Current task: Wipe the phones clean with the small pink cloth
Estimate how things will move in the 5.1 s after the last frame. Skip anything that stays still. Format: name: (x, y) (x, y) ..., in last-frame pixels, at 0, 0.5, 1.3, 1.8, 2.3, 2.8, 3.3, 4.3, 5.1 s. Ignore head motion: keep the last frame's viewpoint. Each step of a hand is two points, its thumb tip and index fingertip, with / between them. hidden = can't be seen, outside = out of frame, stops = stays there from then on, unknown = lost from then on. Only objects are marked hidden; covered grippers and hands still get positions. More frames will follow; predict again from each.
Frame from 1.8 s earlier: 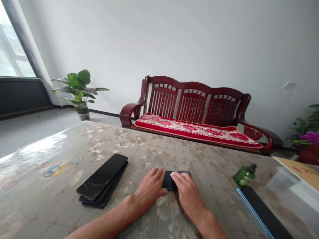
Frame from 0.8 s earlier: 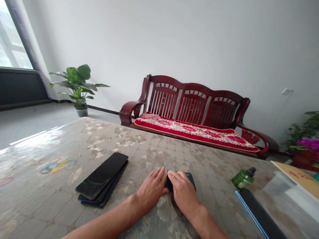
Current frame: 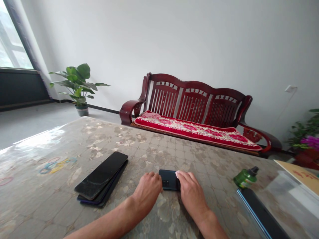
small pink cloth: (177, 173) (177, 174) (171, 171) (176, 179) (178, 180) (174, 172) (180, 172) (187, 173) (184, 173)
left hand: (160, 188)/(159, 185) (157, 185)/(159, 185) (164, 187)/(164, 179) (157, 187)/(160, 187) (156, 186)/(159, 185) unknown
right hand: (182, 181)/(173, 174) (180, 181)/(171, 176) (174, 177)/(166, 172) (181, 186)/(171, 180) (183, 187)/(174, 182) (178, 179)/(170, 174) (185, 178)/(176, 174) (190, 179)/(182, 174) (189, 180)/(180, 175)

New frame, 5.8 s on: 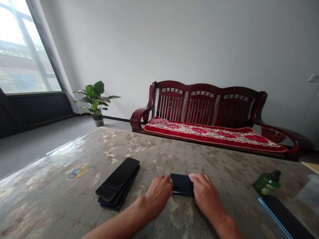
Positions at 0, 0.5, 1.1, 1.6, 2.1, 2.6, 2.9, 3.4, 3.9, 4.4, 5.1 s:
small pink cloth: (191, 176) (189, 174) (183, 175) (200, 181) (182, 190) (191, 190) (185, 190) (199, 180) (201, 178) (203, 176) (201, 171)
right hand: (197, 183)/(189, 178) (195, 181)/(185, 177) (190, 182)/(179, 178) (205, 186)/(198, 185) (190, 199)/(180, 196) (198, 198)/(190, 200) (193, 200)/(182, 200) (204, 184)/(197, 182) (207, 181)/(198, 175) (208, 178)/(201, 173) (206, 178)/(198, 171)

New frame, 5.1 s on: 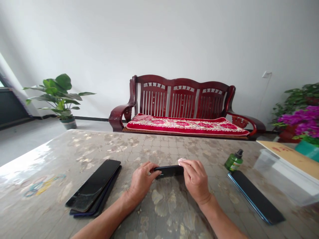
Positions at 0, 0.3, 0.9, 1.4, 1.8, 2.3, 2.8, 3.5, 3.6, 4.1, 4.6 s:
small pink cloth: (181, 161) (166, 165) (172, 164) (186, 159) (170, 163) (187, 159) (190, 163) (186, 160) (189, 167) (187, 164) (183, 166)
left hand: (157, 172)/(158, 171) (160, 173)/(161, 172) (160, 173)/(161, 174) (159, 172)/(159, 172) (160, 171)/(160, 171) (159, 171)/(160, 171) (158, 171)/(159, 171) (158, 171)/(159, 170) (157, 171)/(158, 169) (156, 167)/(158, 162) (157, 166)/(160, 166)
right hand: (186, 166)/(178, 162) (170, 173)/(162, 166) (177, 172)/(168, 165) (190, 165)/(182, 159) (173, 171)/(166, 164) (192, 162)/(187, 156) (190, 163)/(186, 159) (189, 163)/(185, 160) (187, 165)/(184, 162) (187, 166)/(184, 161) (187, 168)/(183, 162)

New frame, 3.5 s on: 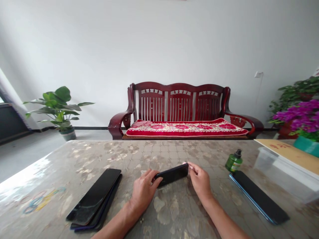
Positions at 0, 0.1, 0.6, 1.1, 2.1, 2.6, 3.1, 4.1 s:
small pink cloth: (186, 164) (189, 171) (188, 168) (184, 170) (184, 170) (183, 161) (172, 168) (182, 162)
left hand: (159, 177)/(160, 176) (158, 177)/(159, 176) (157, 174)/(159, 168) (157, 172)/(160, 172) (163, 185)/(168, 174) (160, 180)/(162, 175) (162, 180)/(164, 178) (163, 181)/(166, 182)
right hand: (189, 167)/(186, 164) (188, 169)/(184, 166) (188, 170)/(184, 165) (188, 172)/(183, 166) (188, 172)/(183, 165) (190, 167)/(182, 161) (177, 175)/(168, 169) (188, 166)/(180, 162)

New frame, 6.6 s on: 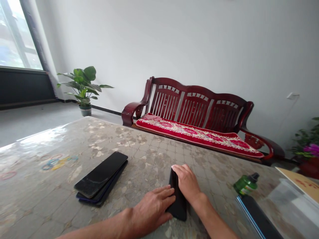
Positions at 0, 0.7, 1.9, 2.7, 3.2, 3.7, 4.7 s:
small pink cloth: (174, 167) (176, 171) (178, 177) (179, 171) (178, 171) (174, 169) (180, 179)
right hand: (179, 174)/(168, 168) (183, 178)/(172, 172) (185, 185)/(174, 178) (183, 179)/(175, 173) (180, 179)/(173, 174) (176, 175)/(171, 175) (184, 185)/(175, 181)

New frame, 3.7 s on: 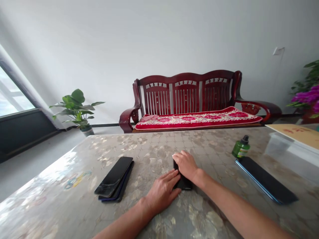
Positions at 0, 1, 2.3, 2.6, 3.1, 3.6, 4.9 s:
dark blue smartphone: (182, 173) (182, 172) (181, 172) (181, 171) (181, 169) (181, 167) (185, 163)
small pink cloth: (175, 155) (181, 162) (179, 157) (179, 170) (177, 162) (181, 158) (187, 152)
left hand: (178, 190)/(183, 177) (177, 191)/(183, 178) (178, 192)/(179, 180) (177, 190)/(177, 179) (177, 186)/(179, 179) (174, 183)/(176, 175) (189, 176)/(184, 158)
right hand: (178, 160)/(174, 161) (186, 165)/(178, 165) (182, 160)/(175, 160) (184, 173)/(175, 173) (181, 164)/(174, 166) (184, 159)/(179, 156) (188, 152)/(187, 150)

